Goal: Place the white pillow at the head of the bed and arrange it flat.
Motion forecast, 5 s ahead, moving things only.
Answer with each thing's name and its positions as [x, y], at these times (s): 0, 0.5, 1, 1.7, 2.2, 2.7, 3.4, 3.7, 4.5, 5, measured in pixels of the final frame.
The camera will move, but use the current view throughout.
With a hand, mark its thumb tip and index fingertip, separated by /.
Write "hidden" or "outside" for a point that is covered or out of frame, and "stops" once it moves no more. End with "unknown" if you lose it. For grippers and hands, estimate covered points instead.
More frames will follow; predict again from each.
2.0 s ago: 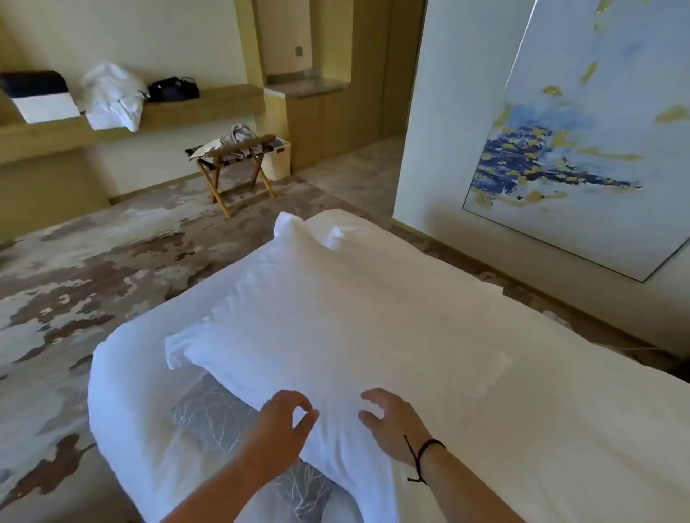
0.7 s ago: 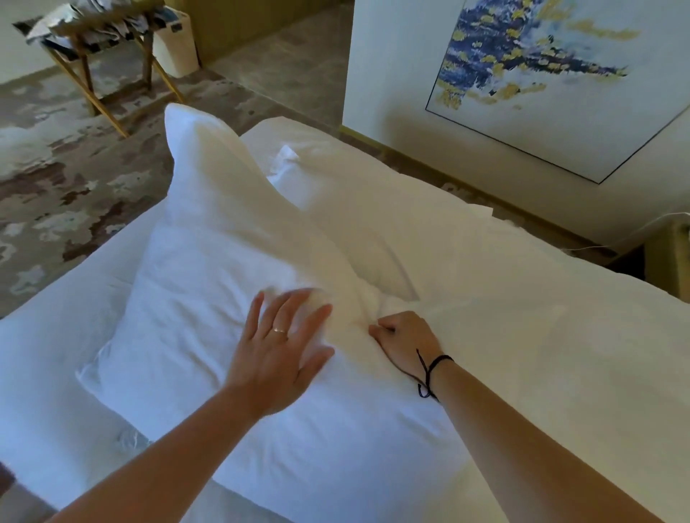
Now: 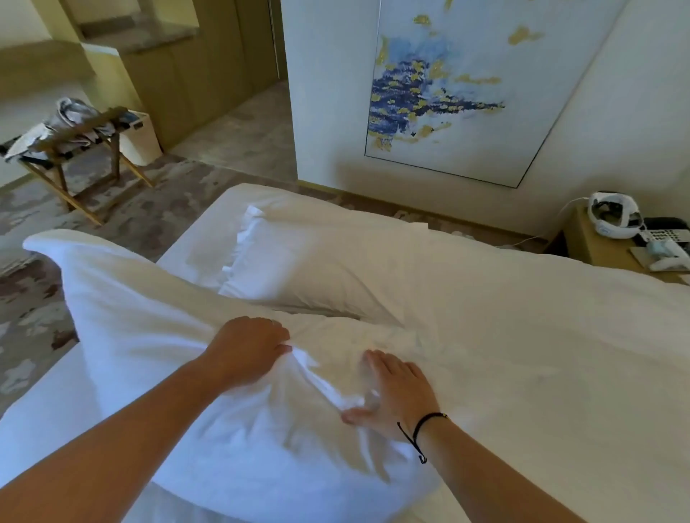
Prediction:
large white pillow: [248, 383] [379, 400] [659, 503] [647, 517] outside outside outside stops
left hand: [292, 339]/[282, 343] [493, 369]/[470, 362] outside outside outside outside outside outside/[686, 467] [344, 369]/[335, 353] [332, 354]/[317, 337]
right hand: [344, 414]/[366, 349] [516, 398]/[554, 427] outside outside outside outside outside outside [434, 387]/[426, 360] [384, 332]/[375, 307]

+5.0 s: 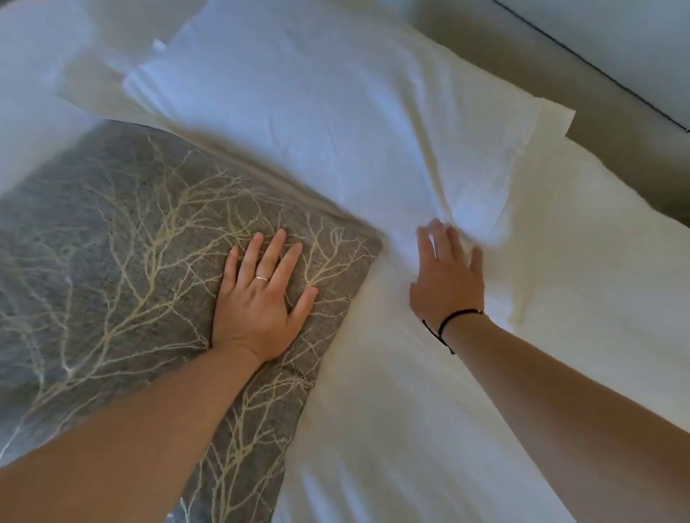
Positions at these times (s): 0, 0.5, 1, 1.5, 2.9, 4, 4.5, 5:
small white pillow: [345, 124] [336, 117] [333, 155] [667, 518] outside outside outside outside
left hand: [309, 288]/[294, 244] [307, 287]/[295, 244] [330, 291]/[300, 210] outside unknown
right hand: [423, 282]/[425, 230] [454, 224]/[442, 207] [473, 313]/[455, 306] outside unknown

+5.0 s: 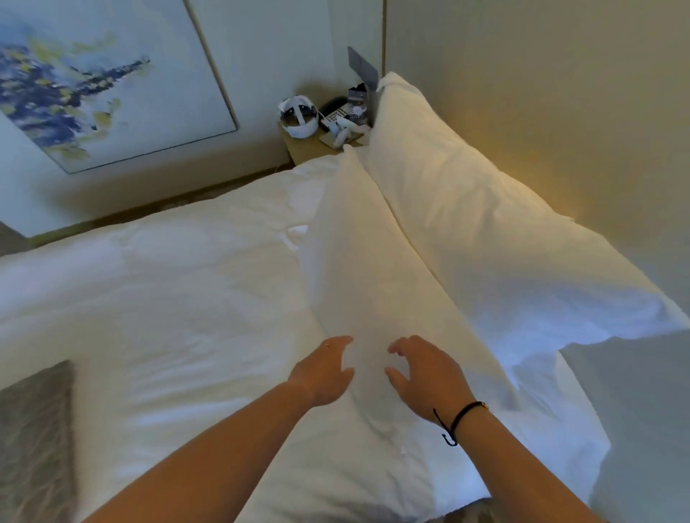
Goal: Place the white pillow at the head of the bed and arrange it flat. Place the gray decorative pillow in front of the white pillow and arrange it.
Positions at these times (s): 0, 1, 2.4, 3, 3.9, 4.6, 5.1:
large white pillow: [491, 232] [491, 232] [491, 232] [491, 232] [483, 208] [534, 204] [519, 215]
gray branch-patterned pillow: [34, 448] [34, 448] [208, 306] [322, 281] [308, 249] stops
left hand: [355, 365]/[349, 333] outside [182, 391]/[104, 343] [362, 336]/[338, 295] [457, 275]/[455, 255] [575, 218]/[578, 215] [550, 188]/[543, 193]
right hand: [386, 364]/[388, 346] outside/[56, 521] [121, 323]/[146, 342] [373, 290]/[393, 303] [601, 254]/[597, 252] [628, 228]/[622, 213] [639, 266]/[618, 266]

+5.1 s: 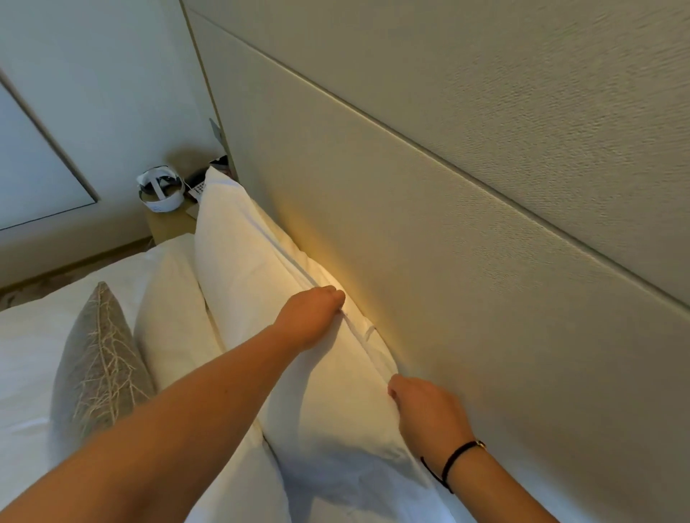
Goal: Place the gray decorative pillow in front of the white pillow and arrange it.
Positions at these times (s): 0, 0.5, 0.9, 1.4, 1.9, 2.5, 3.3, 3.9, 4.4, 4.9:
large white pillow: [302, 345] [288, 335] [277, 328] [263, 315] [263, 309] [263, 299] [282, 319] [293, 332] [298, 337] [302, 339]
left hand: [336, 306]/[334, 310] [304, 279]/[302, 275] [267, 228]/[266, 225] [226, 193]/[222, 168] [238, 199]/[245, 196] [234, 148]/[229, 148] [255, 228]/[249, 230] [262, 248]/[260, 250] [270, 241]/[268, 247] [269, 239]/[270, 238]
right hand: [408, 395]/[393, 394] [322, 306]/[318, 297] [283, 262]/[279, 258] [288, 255]/[274, 246] [293, 253]/[279, 251] [294, 253]/[278, 255] [308, 265]/[292, 268] [292, 330]/[317, 333] [317, 357]/[348, 362] [349, 337]/[365, 352]

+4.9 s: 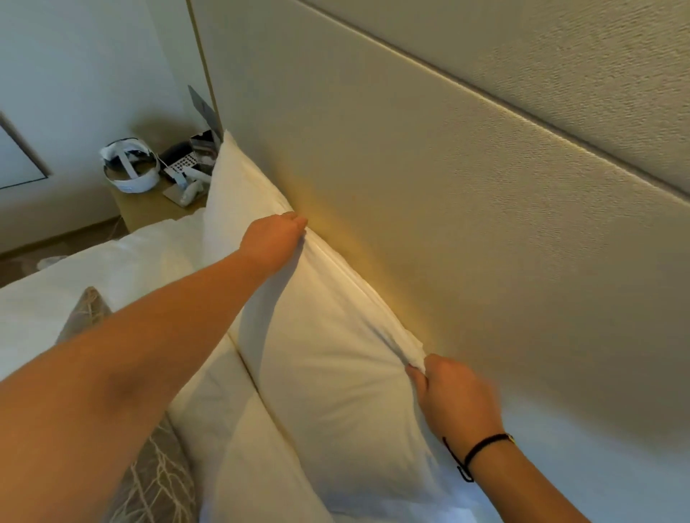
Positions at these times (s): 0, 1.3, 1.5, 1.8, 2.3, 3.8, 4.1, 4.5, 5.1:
large white pillow: [318, 345] [324, 330] stops
small white pillow: [232, 431] [195, 430] [198, 452] [221, 472] [196, 443] [173, 363] [173, 357] [190, 366] [147, 397]
left hand: [295, 237]/[295, 236] [184, 353]/[200, 343] [201, 393]/[215, 380] [226, 393]/[226, 381] [195, 337]/[194, 331] [165, 289]/[180, 288] [160, 268]/[170, 264] [191, 281]/[192, 267] [24, 470]/[24, 455]
right hand: [409, 359]/[427, 377] [227, 465]/[254, 471] [246, 498]/[287, 517] [302, 489]/[327, 516] [297, 489]/[290, 489] [224, 355]/[206, 362] [222, 355]/[205, 361] [236, 369]/[225, 368] outside/[39, 486]

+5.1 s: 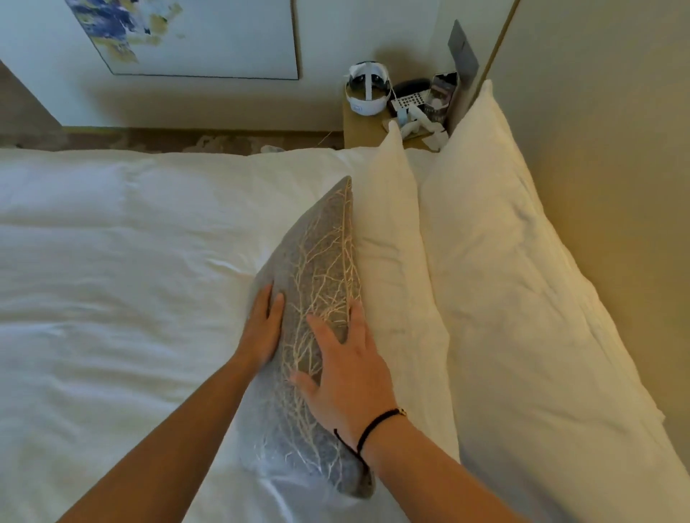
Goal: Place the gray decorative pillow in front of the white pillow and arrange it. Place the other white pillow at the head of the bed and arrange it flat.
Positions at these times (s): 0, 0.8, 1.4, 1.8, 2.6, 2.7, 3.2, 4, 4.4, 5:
small white pillow: [399, 291] [399, 291] [455, 342] [492, 419] outside outside hidden hidden hidden hidden
gray branch-patterned pillow: [307, 329] [365, 327] [354, 331] [362, 339] outside outside hidden hidden hidden hidden
left hand: [283, 290]/[272, 280] [353, 301]/[327, 293] [413, 361]/[365, 307] [445, 397]/[382, 323] outside outside unknown
right hand: [292, 367]/[310, 310] [390, 344]/[393, 291] [474, 496]/[511, 463] outside outside outside unknown

